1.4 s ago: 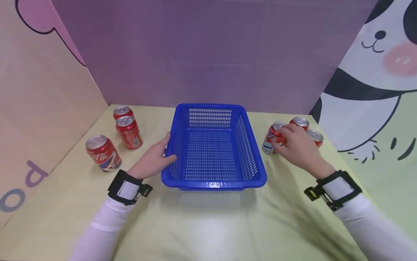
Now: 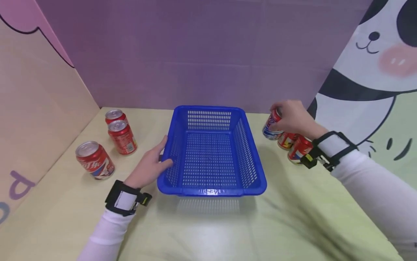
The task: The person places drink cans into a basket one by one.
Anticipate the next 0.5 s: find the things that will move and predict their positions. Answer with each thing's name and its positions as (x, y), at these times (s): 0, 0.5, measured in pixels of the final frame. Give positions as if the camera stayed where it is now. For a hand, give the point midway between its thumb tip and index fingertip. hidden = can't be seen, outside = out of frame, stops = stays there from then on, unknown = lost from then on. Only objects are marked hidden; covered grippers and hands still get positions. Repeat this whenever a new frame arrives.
red cola can: (274, 125) (237, 116)
right hand: (270, 120) (232, 114)

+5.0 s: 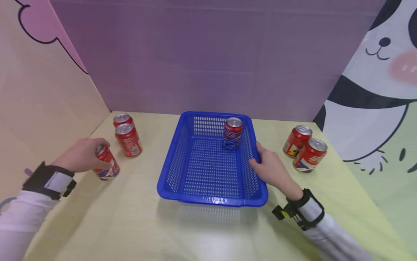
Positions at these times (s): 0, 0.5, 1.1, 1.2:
red cola can: (106, 162) (104, 164) (154, 116) (168, 114)
left hand: (113, 157) (111, 161) (161, 116) (175, 113)

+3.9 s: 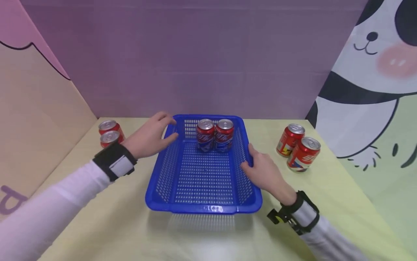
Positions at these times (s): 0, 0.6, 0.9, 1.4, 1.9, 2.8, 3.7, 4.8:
red cola can: (304, 154) (304, 154) (304, 154) (304, 154) (304, 154) (301, 155) (301, 158) (280, 140)
left hand: (178, 130) (164, 149) stops
right hand: (247, 153) (247, 153) (248, 153) (248, 153) (248, 153) (300, 140) (293, 154) (273, 137)

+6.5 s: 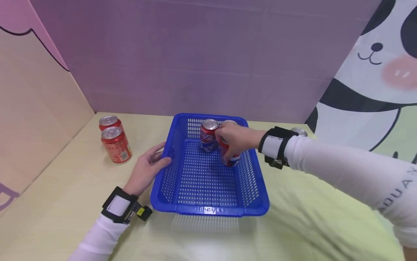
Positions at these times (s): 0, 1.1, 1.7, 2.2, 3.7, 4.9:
red cola can: (116, 145) (116, 145) (116, 145) (116, 145) (116, 145) (120, 153)
left hand: (170, 151) (170, 150) (169, 150) (170, 151) (129, 127) (131, 151)
right hand: (221, 152) (237, 126) (253, 143) (248, 145) stops

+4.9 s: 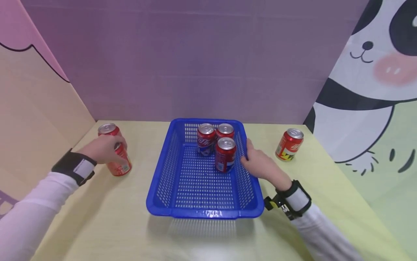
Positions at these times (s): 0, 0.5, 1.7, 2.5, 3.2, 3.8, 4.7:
red cola can: (118, 159) (118, 158) (148, 125) (193, 141) (200, 151) (206, 151) (206, 154)
left hand: (129, 156) (129, 156) (156, 125) (203, 143) (210, 151) (215, 152) (215, 155)

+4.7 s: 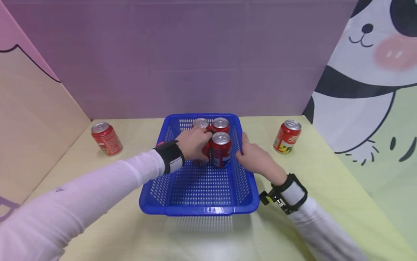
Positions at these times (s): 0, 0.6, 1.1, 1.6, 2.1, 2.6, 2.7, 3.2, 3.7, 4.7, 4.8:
left hand: (210, 151) (199, 132) (153, 144) (162, 145) (162, 149) stops
right hand: (242, 142) (242, 142) (242, 142) (242, 142) (242, 142) (246, 136) (254, 133) (279, 128) (279, 136) stops

